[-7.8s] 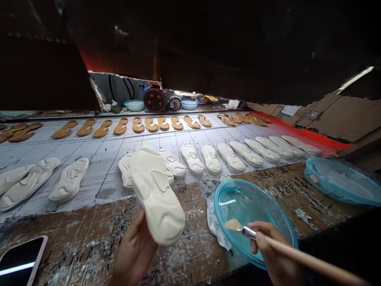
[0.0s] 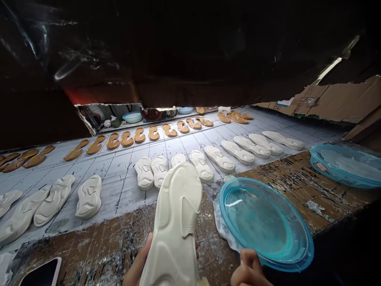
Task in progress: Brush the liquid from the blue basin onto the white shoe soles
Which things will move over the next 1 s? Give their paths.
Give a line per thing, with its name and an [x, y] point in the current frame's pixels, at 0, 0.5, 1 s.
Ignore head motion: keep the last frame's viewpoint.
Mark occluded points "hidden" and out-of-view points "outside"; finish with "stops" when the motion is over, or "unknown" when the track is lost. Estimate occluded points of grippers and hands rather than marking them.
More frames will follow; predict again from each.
white shoe sole: hidden [172, 228] [163, 221]

